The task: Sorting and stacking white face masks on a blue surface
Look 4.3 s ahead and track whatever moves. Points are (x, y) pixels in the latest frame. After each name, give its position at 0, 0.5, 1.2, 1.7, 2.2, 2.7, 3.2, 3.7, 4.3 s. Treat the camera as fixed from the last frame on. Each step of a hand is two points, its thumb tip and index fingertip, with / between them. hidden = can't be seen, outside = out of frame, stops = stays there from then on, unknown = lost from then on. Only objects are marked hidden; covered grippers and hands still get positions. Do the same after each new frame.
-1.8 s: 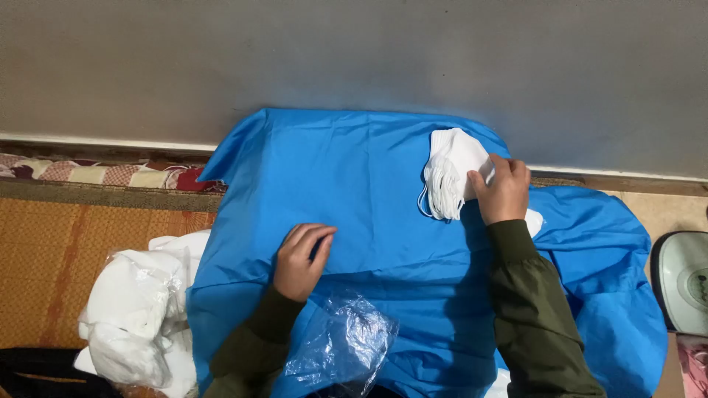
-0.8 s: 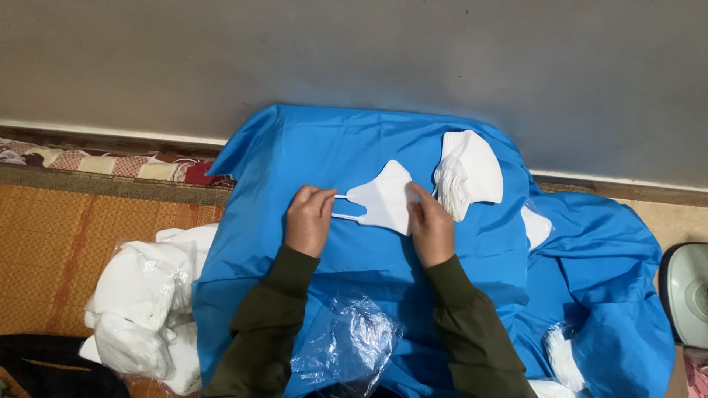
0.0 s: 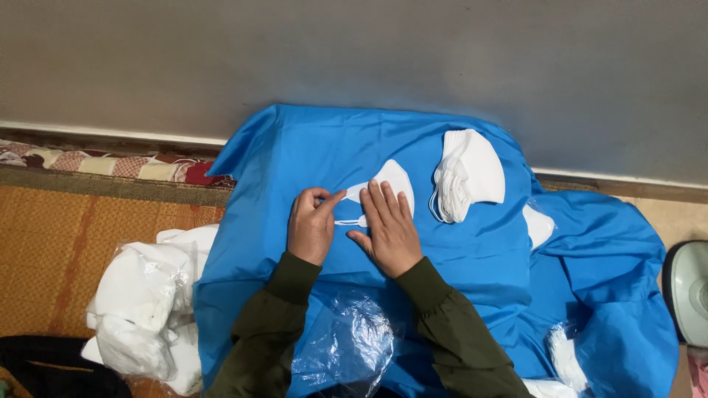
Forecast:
white face mask: (387, 186) (388, 189) (392, 200) (392, 200) (392, 200) (392, 200) (392, 200) (392, 200) hidden
white face mask: (478, 169) (478, 169) (478, 169) (479, 166) (480, 165) (477, 165) (496, 174) (402, 209) (391, 205)
left hand: (330, 209)/(342, 193) (328, 211)/(340, 201) (336, 209)/(335, 196) (334, 208)/(336, 197) (333, 208)/(335, 196) (331, 208)/(334, 195) (333, 209)/(334, 196) (364, 218)/(358, 183) (338, 206)/(347, 195)
right hand: (347, 232)/(361, 191) (347, 256)/(347, 211) (482, 185)/(515, 161) (476, 187)/(510, 159) (475, 189)/(511, 160) (489, 185)/(502, 162) (525, 182)/(527, 177) (437, 217)/(435, 212) (422, 215)/(421, 196)

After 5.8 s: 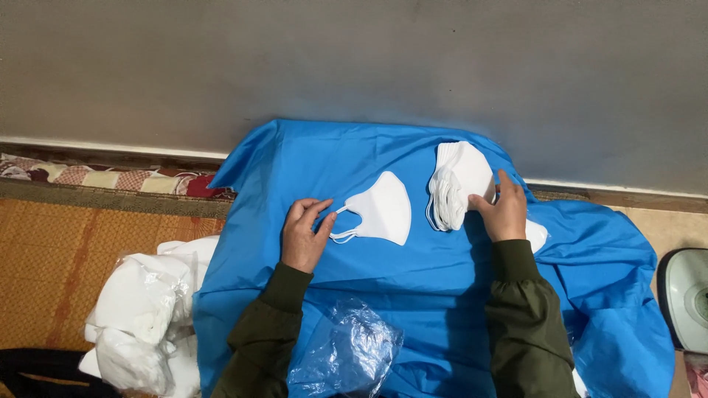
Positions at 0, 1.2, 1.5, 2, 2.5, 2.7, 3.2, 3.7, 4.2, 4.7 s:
white face mask: (468, 176) (469, 177) (468, 175) (451, 189) (388, 208) stops
white face mask: hidden hidden hidden hidden (468, 176) (468, 176) (468, 176) (468, 176) (467, 175) (406, 204)
left hand: (333, 214)/(330, 202) (328, 214)/(329, 202) (329, 214)/(329, 202) (357, 217)/(341, 186) (338, 213)/(343, 196) (335, 220)/(341, 205) (340, 220)/(338, 203) (337, 216)/(332, 201) (336, 215)/(333, 201) (386, 233)/(364, 176)
right hand: (473, 197)/(503, 172) (491, 190)/(495, 172) (483, 191)/(492, 170) (481, 193)/(481, 188) (414, 214)/(419, 190) (405, 212)/(404, 197) (407, 222)/(403, 201) (476, 191)/(506, 167) (482, 189)/(496, 177) (437, 218)/(439, 198)

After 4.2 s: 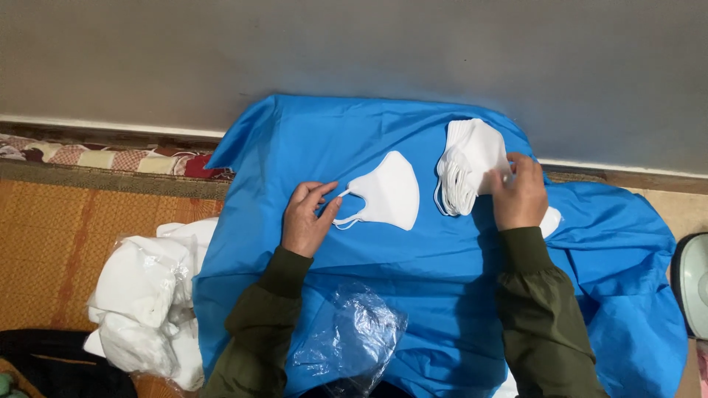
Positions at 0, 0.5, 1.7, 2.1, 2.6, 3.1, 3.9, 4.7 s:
white face mask: (480, 156) (414, 189) (387, 192) stops
white face mask: hidden (481, 154) (481, 154) (481, 154) (481, 154) (485, 159) (484, 161) (448, 190)
left hand: (338, 199)/(336, 184) (391, 220)/(368, 158) (344, 205)/(337, 179) (338, 197)/(333, 178) (337, 198)/(335, 179) (335, 196)/(333, 178) (346, 212)/(351, 192) (400, 221)/(376, 158)
right hand: (495, 171)/(512, 158) (447, 203)/(449, 182) (420, 207)/(420, 190) (488, 179)/(523, 152) (483, 182)/(518, 154) (510, 176)/(514, 163) (507, 170)/(514, 156) (480, 199)/(487, 187)

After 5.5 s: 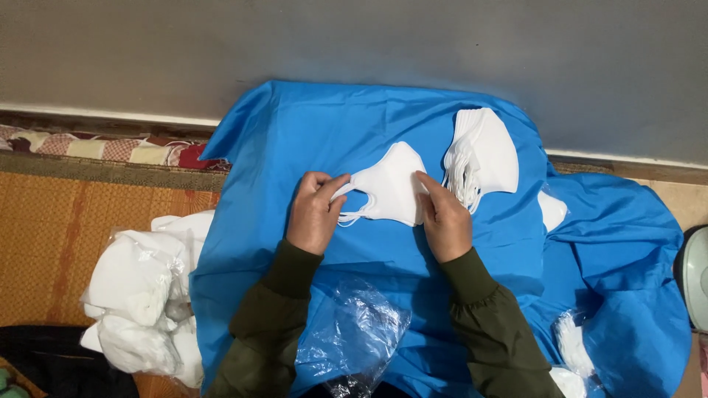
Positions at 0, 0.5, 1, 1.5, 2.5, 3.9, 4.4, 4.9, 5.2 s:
white face mask: (491, 151) (491, 151) (491, 151) (494, 149) (409, 188) (394, 185) (394, 185) (394, 185) hidden
white face mask: hidden hidden hidden hidden (490, 147) (490, 147) (489, 147) (484, 161) (403, 185)
left hand: (341, 197)/(347, 177) (342, 196)/(340, 174) (330, 187)/(327, 170) (329, 188)/(329, 171) (347, 191)/(348, 166) (343, 193)/(336, 168) (333, 185)/(336, 170) (331, 183)/(332, 165) (364, 207)/(347, 160)
right hand: (423, 194)/(420, 172) (425, 202)/(416, 182) (512, 177)/(533, 156) (497, 178)/(526, 159) (442, 196)/(450, 170) (515, 177)/(524, 157) (494, 175)/(523, 153) (518, 179)/(528, 171) (434, 205)/(444, 176)

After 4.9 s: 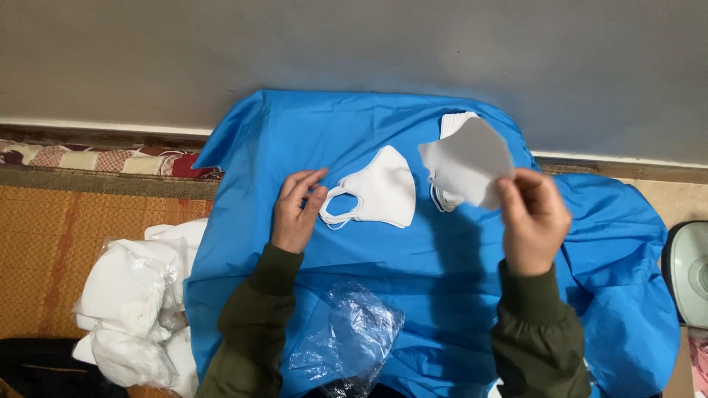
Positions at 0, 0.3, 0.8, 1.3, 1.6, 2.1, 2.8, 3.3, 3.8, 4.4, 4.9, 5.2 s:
white face mask: (470, 164) (393, 188) (383, 189) (385, 189) (385, 189) (385, 189) (385, 189) (385, 189) hidden hidden hidden hidden
white face mask: hidden (474, 153) (474, 153) (474, 153) (474, 153) (470, 150) (479, 158) (399, 196) (387, 189) stops
left hand: (323, 188)/(324, 171) (356, 211)/(338, 166) (334, 202)/(339, 181) (341, 206)/(333, 178) (333, 197)/(324, 173) (331, 197)/(324, 175) (333, 197)/(324, 173) (363, 205)/(352, 164) (338, 199)/(340, 177) (332, 201)/(339, 179) (338, 197)/(328, 174) (329, 191)/(326, 174)
right hand: (504, 181)/(513, 172) (423, 208)/(432, 179) (413, 205)/(413, 181) (421, 202)/(416, 182) (503, 162)/(516, 140) (480, 163)/(502, 145) (509, 161)/(515, 157) (438, 201)/(445, 169) (420, 188)/(425, 165) (415, 193)/(401, 177) (499, 174)/(510, 156) (478, 172)/(510, 150)

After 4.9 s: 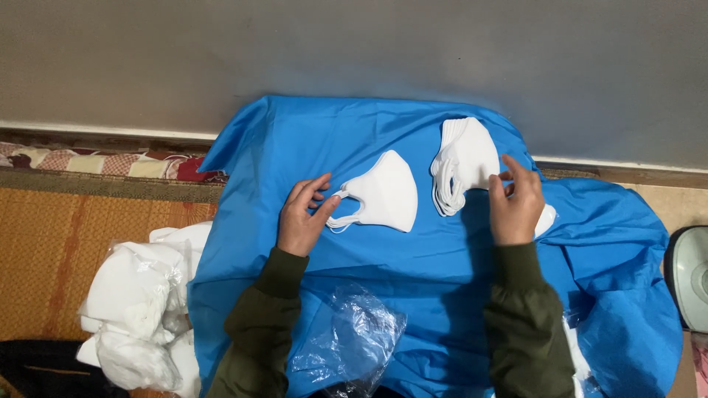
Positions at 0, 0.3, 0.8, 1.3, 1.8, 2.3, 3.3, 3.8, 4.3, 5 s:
white face mask: (472, 153) (472, 153) (475, 150) (475, 151) (472, 150) (477, 156) (388, 195) stops
left hand: (339, 198)/(328, 176) (330, 193)/(327, 176) (331, 195)/(325, 177) (333, 197)/(326, 177) (334, 199)/(324, 177) (335, 199)/(325, 177) (339, 201)/(345, 185) (338, 203)/(347, 185) (338, 203)/(336, 182) (328, 201)/(325, 184)
right hand: (497, 176)/(508, 158) (477, 174)/(508, 152) (481, 174)/(508, 152) (492, 175)/(508, 149) (490, 176)/(502, 149) (503, 168)/(508, 166) (422, 208)/(432, 185) (416, 206)/(412, 186) (412, 213)/(408, 192) (484, 175)/(511, 153)

